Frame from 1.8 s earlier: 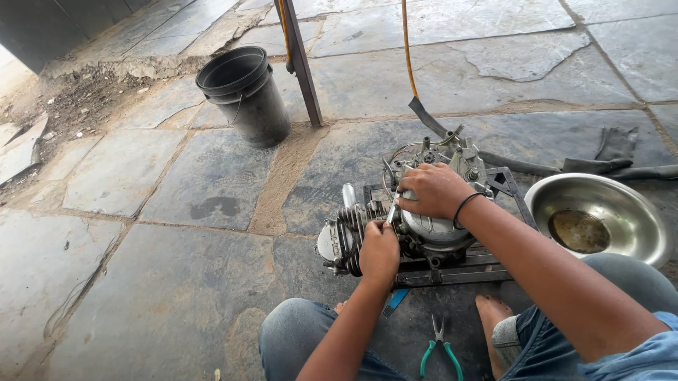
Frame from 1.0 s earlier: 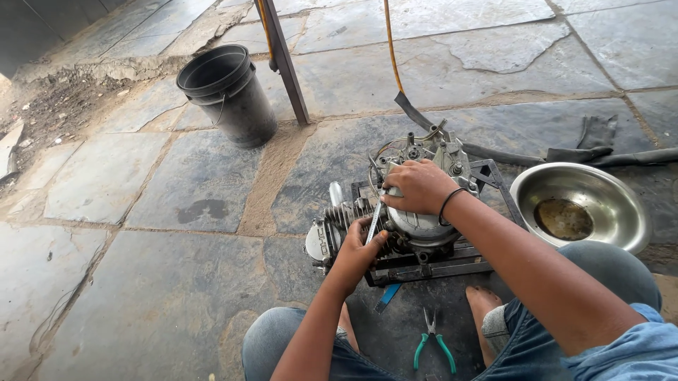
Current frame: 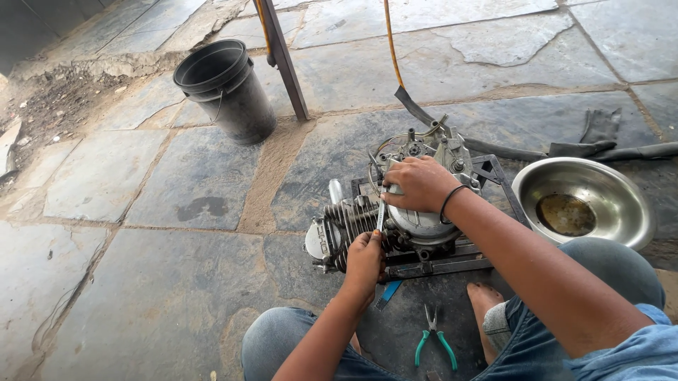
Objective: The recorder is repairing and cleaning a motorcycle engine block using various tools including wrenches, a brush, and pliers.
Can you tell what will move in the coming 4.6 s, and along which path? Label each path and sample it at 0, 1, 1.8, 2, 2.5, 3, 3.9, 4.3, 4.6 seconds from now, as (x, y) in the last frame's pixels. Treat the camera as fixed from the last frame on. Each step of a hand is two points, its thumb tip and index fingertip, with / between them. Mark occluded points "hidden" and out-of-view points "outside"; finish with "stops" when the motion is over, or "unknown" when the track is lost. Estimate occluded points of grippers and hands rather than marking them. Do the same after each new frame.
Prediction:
silver ring spanner: (380, 220) (365, 221) (357, 217) (356, 217) (355, 214) (354, 213) (358, 210) (352, 209) (348, 207)
left hand: (377, 232)/(385, 241) (368, 245)/(354, 233) (352, 233)/(344, 227) (355, 231)/(340, 231) (353, 227)/(334, 234) (350, 225)/(329, 235) (357, 219)/(338, 233) (355, 217)/(329, 226) (352, 210)/(326, 218)

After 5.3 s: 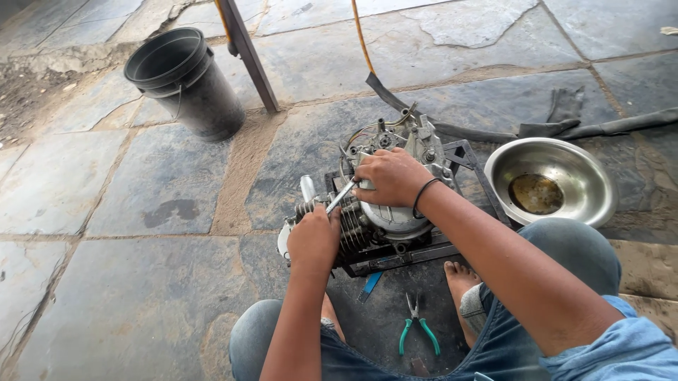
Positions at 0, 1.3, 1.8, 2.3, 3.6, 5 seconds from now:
silver ring spanner: (335, 202) (345, 213) (335, 203) (311, 187) (339, 208) (433, 269)
left hand: (338, 209)/(323, 221) (373, 223)/(332, 219) (359, 232)/(325, 205) (310, 181)/(296, 188) (299, 176)/(330, 197) (363, 196)/(358, 205)
right hand: (355, 196)/(364, 182) (356, 194)/(365, 182) (352, 195)/(358, 182) (349, 196)/(357, 185) (370, 265)/(367, 231) (441, 287)/(428, 279)

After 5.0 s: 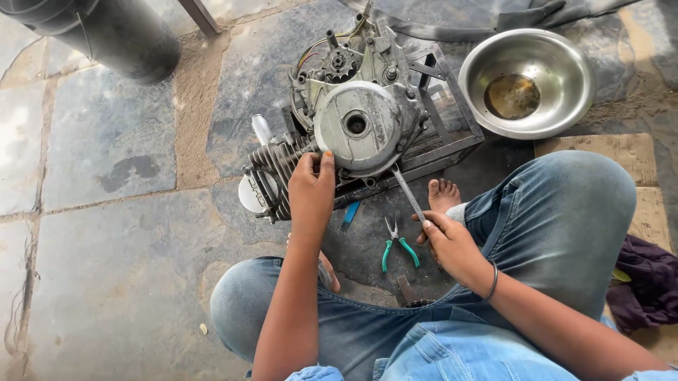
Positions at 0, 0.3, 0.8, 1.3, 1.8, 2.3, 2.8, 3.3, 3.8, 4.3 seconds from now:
silver ring spanner: (416, 208) (416, 203) (423, 218) (417, 209) (418, 216) (424, 212) (428, 209) (435, 214) (456, 179) (466, 143)
left hand: (328, 154)/(326, 163) (327, 153)/(324, 163) (403, 179)/(412, 190) (423, 199)/(436, 206) (428, 209)/(433, 220) (449, 206)/(449, 224) (440, 193)/(453, 211) (441, 193)/(451, 213) (453, 171)/(456, 184) (409, 171)/(415, 178)
right hand: (426, 225)/(413, 219) (428, 223)/(415, 221) (426, 223)/(411, 224) (428, 243)/(432, 253) (421, 260)/(418, 247) (428, 246)/(426, 241) (438, 244)/(453, 233) (446, 240)/(463, 228) (515, 133)/(506, 147) (511, 92)/(499, 101)

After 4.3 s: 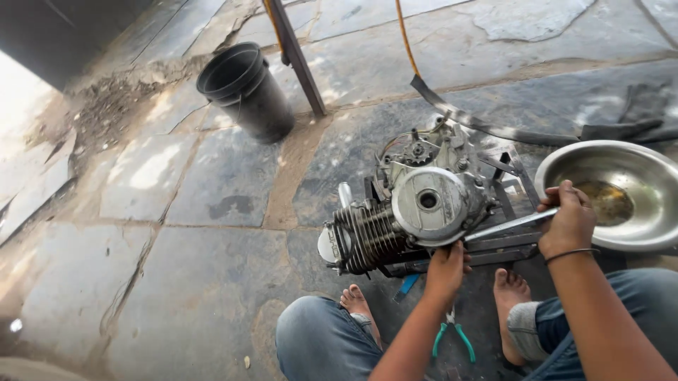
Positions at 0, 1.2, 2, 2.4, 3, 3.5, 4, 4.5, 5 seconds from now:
silver ring spanner: (519, 222) (498, 273) (490, 283) (467, 289) (504, 275) (524, 262) (505, 245) (501, 232) (489, 242)
left hand: (457, 239)/(463, 247) (447, 228)/(449, 235) (458, 229)/(456, 224) (452, 230)/(452, 228) (432, 238)/(409, 238) (413, 255)/(390, 253) (413, 259)/(391, 252) (411, 261)/(391, 250) (427, 258)/(408, 250)
right hand: (569, 181)/(556, 188) (494, 281)/(512, 302) (455, 267)/(475, 278) (447, 256)/(457, 276) (486, 241)/(480, 256) (473, 251)/(481, 250) (462, 242)/(463, 236) (465, 229)/(464, 224) (463, 240)/(457, 237)

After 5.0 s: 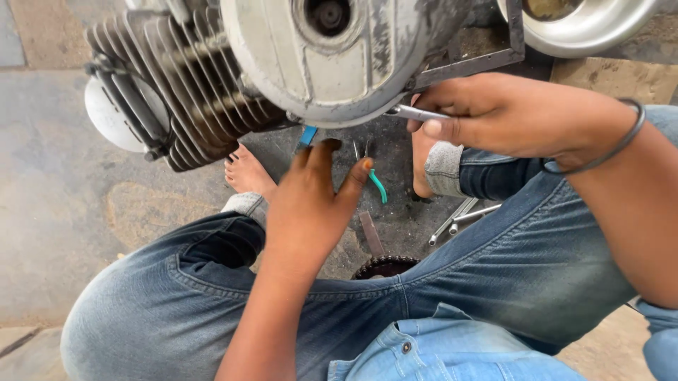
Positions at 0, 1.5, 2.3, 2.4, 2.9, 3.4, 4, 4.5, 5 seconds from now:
silver ring spanner: (477, 125) (471, 129) (499, 116) (532, 103) (524, 73) (475, 78) (464, 131) (464, 128) (483, 120)
left hand: (363, 165)/(328, 148) (379, 102)/(387, 108) (369, 102)/(351, 98) (363, 101)/(358, 100) (364, 104)/(358, 104) (445, 152)/(433, 145) (402, 137)/(297, 16) (392, 124)/(327, 18) (371, 124)/(297, 32)
right hand: (429, 127)/(414, 115) (472, 204)/(435, 84) (448, 129)/(435, 99) (484, 114)/(459, 67) (480, 68)/(470, 28) (453, 116)/(447, 92) (476, 105)/(457, 121) (435, 100)/(423, 107) (472, 61)/(443, 71)

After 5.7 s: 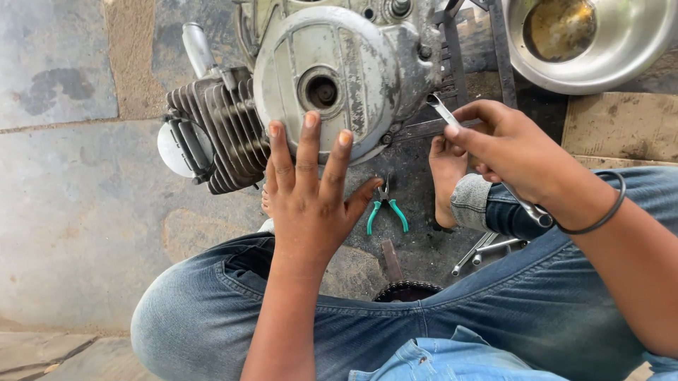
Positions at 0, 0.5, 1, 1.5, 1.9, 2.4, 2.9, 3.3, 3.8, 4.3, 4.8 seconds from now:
silver ring spanner: (487, 159) (476, 150) (481, 153) (501, 143) (572, 99) (499, 139) (451, 146) (462, 154) (470, 139) (431, 205) (402, 228)
left hand: (381, 181)/(346, 135) (376, 178)/(351, 139) (378, 180)/(350, 141) (382, 173)/(356, 134) (376, 166)/(347, 128) (461, 222)/(448, 187) (467, 212)/(466, 196) (484, 222)/(488, 221) (472, 224)/(465, 204) (407, 232)/(400, 233) (404, 254)/(397, 252)
right hand: (450, 133)/(450, 124) (459, 138)/(454, 102) (451, 141)/(449, 106) (481, 127)/(478, 112) outside/(606, 42) (599, 77)/(524, 87) (507, 106)/(441, 121) (513, 105)/(456, 132) (516, 80)/(473, 103) (629, 104)/(564, 95) (551, 122)/(509, 133)

